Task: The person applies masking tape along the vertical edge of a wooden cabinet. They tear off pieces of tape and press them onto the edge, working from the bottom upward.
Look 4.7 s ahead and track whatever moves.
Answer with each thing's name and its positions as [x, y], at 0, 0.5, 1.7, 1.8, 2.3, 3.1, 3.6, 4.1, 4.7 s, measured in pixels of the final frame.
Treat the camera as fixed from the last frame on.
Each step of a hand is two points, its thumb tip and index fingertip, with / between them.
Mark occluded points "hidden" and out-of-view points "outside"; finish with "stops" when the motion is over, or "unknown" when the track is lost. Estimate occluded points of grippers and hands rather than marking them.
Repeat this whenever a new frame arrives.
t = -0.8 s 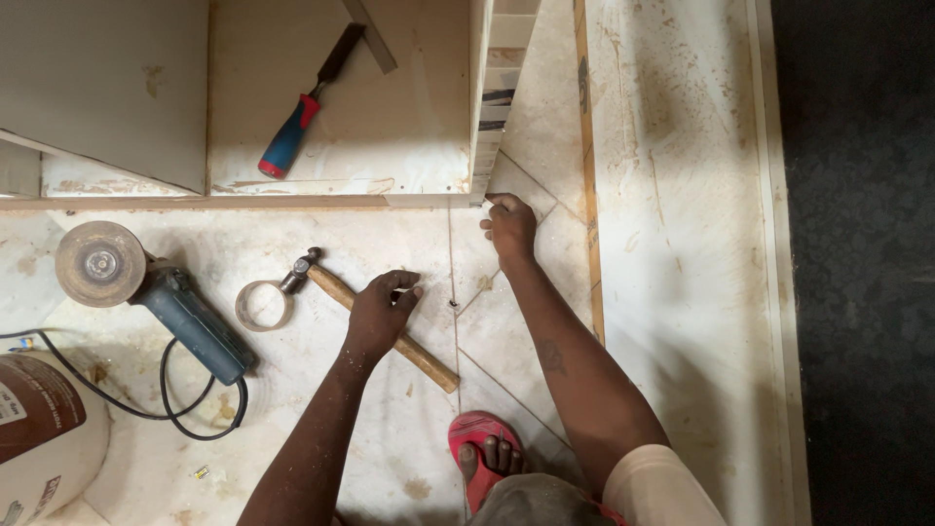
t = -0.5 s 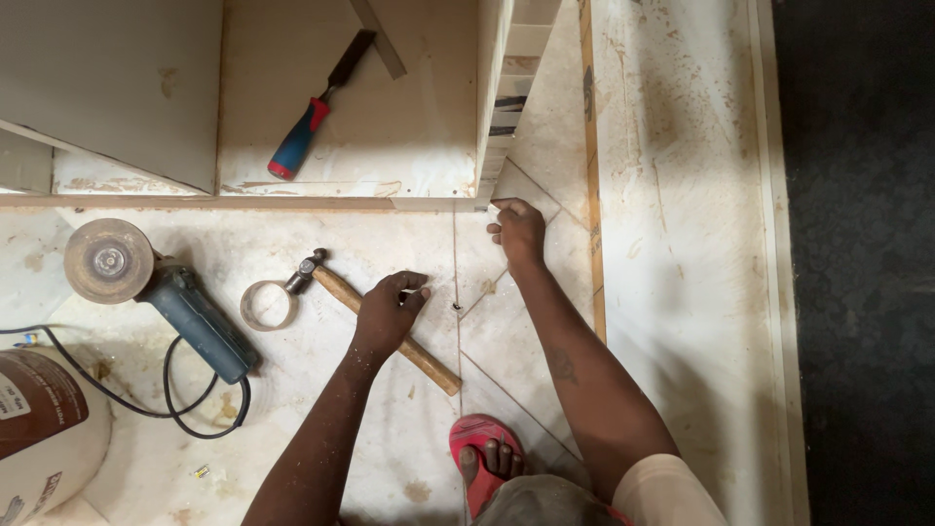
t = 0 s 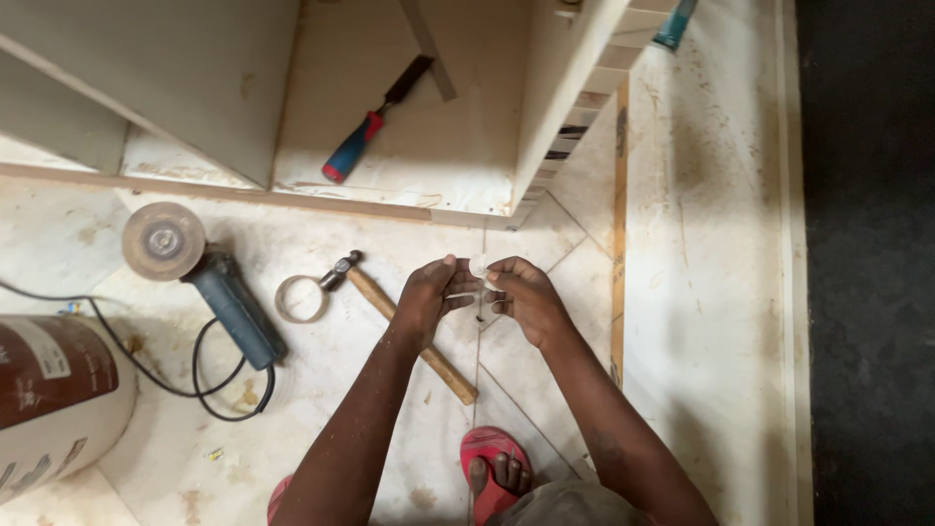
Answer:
small piece of white masking tape: [478, 269] [443, 263] [454, 245] [446, 231] [307, 204] hidden hidden outside hidden
left hand: [454, 260]/[470, 267] [432, 247]/[428, 252] [441, 246]/[444, 245] [430, 231]/[441, 237] [307, 190]/[319, 193] outside outside outside unknown
right hand: [495, 275]/[494, 273] [463, 266]/[461, 265] [456, 244]/[473, 229] [455, 234]/[470, 216] [288, 222]/[282, 191] outside outside unknown

